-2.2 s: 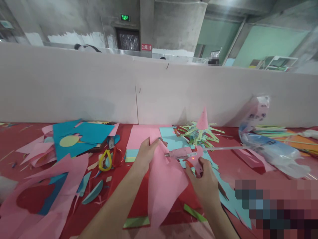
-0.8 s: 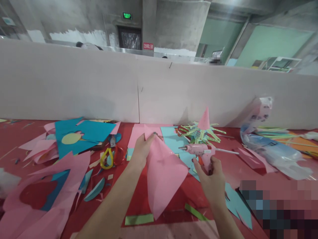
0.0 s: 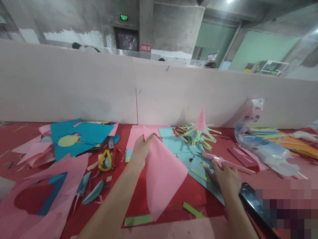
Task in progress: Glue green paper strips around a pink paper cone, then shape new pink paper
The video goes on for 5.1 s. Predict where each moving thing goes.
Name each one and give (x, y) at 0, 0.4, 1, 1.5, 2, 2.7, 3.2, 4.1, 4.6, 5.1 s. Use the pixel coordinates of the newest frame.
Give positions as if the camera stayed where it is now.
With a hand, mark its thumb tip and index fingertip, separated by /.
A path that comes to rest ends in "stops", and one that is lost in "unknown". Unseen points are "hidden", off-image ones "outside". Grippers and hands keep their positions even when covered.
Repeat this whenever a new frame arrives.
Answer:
large pink paper cone sheet: (163, 175) (158, 169) (156, 165) (154, 165) (153, 164) (162, 171) (166, 175) (168, 157) (163, 154) (154, 185)
left hand: (157, 134)/(157, 136) (152, 132)/(155, 134) (153, 133)/(156, 132) (151, 131)/(155, 133) (150, 131)/(152, 131) (152, 130)/(154, 131) (155, 130)/(157, 132) (170, 142)/(167, 136) (165, 141)/(159, 137) (156, 168)/(152, 164)
right hand: (215, 162)/(222, 164) (172, 165)/(170, 173) (153, 181)/(156, 184) (156, 186)/(157, 186) (157, 189)/(157, 186) (185, 154)/(184, 159) (170, 160)/(169, 147) (176, 148)/(175, 142) (197, 138)/(193, 141) unknown

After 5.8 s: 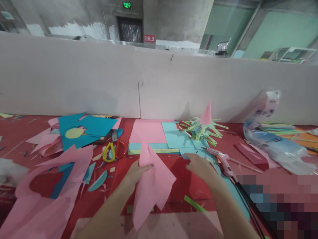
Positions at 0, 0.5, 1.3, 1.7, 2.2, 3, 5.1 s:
large pink paper cone sheet: (153, 184) (158, 179) (156, 182) (156, 182) (158, 180) (158, 180) (163, 182)
left hand: (154, 166)/(152, 161) (159, 163)/(158, 157) stops
right hand: (190, 164)/(184, 155) (182, 154)/(179, 152) (170, 167)/(162, 166) (169, 167)/(162, 164) (185, 160)/(172, 150) (187, 162)/(173, 148) (217, 174)/(216, 176)

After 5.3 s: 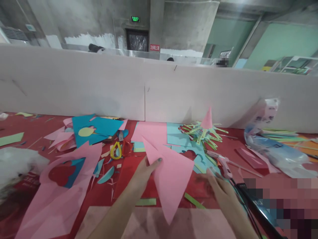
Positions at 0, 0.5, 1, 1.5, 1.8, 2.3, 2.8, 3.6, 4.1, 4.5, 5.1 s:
large pink paper cone sheet: (170, 175) (171, 166) (173, 162) (172, 163) (174, 168) (166, 170) (165, 169) (161, 168) (160, 162) stops
left hand: (162, 160)/(161, 154) (143, 148)/(146, 143) (145, 153)/(147, 156) (146, 155)/(148, 158) (140, 152)/(145, 148) (137, 151)/(140, 148) (137, 152)/(140, 150) (134, 152)/(138, 149) (132, 151)/(135, 148) (131, 151)/(134, 147) (139, 151)/(142, 149)
right hand: (205, 173)/(199, 181) (180, 166)/(179, 168) (182, 164)/(182, 170) (183, 165)/(179, 165) (179, 170)/(176, 166) (171, 179)/(168, 180) (170, 183)/(167, 177) (167, 184)/(162, 179) (168, 182)/(163, 188) (166, 182)/(161, 184) (171, 175)/(167, 171)

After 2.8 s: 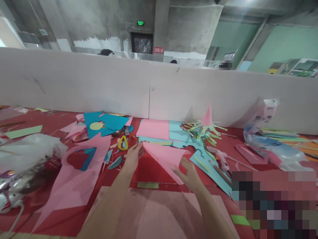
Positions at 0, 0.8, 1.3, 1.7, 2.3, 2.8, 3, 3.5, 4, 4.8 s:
large pink paper cone sheet: (167, 157) (163, 157) (162, 152) (162, 152) (164, 152) (155, 147) (156, 147) (156, 147) (167, 169) (166, 198)
left hand: (143, 143)/(145, 142) (140, 143)/(143, 141) (138, 143)/(140, 140) (137, 143)/(140, 140) (145, 141)/(147, 140) (138, 139)/(140, 138) (138, 140)/(141, 139) (138, 140)/(141, 139) (153, 149)/(157, 148) (164, 154)/(173, 161)
right hand: (172, 168)/(169, 163) (169, 168)/(165, 164) (169, 167)/(165, 172) (168, 168)/(164, 169) (173, 161)/(169, 159) (188, 151)/(183, 147) (187, 152)/(185, 148) (193, 150)/(189, 151) (186, 151)/(183, 148) (166, 148)/(159, 153)

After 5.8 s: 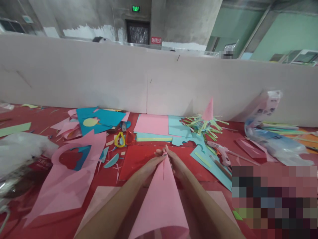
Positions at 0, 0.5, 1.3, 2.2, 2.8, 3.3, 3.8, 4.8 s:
light blue paper scrap with cutouts: (209, 161) (209, 161) (215, 167) (210, 166) stops
small pink paper strip: hidden hidden hidden hidden hidden hidden (180, 151) (179, 139)
right hand: (167, 145)/(164, 152) (165, 145)/(163, 152) (199, 142)/(203, 135) (186, 143)/(186, 142) (185, 149)/(185, 150) (186, 144)/(186, 145) (180, 150)/(181, 151) (184, 140)/(182, 142)

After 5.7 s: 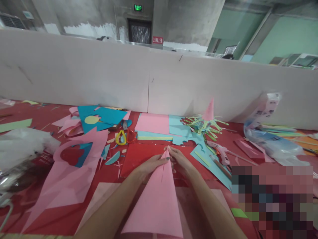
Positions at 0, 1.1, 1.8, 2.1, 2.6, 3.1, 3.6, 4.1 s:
large pink paper cone sheet: (157, 200) (159, 202) (159, 202) (160, 197) (162, 191) (161, 185) (161, 188) (161, 188)
left hand: (170, 157)/(172, 160) (172, 161)/(174, 161) (171, 162)/(173, 158) (172, 163)/(173, 160) (172, 166)/(173, 162) (168, 159)/(168, 156) (169, 164)/(170, 162) (169, 165)/(171, 164)

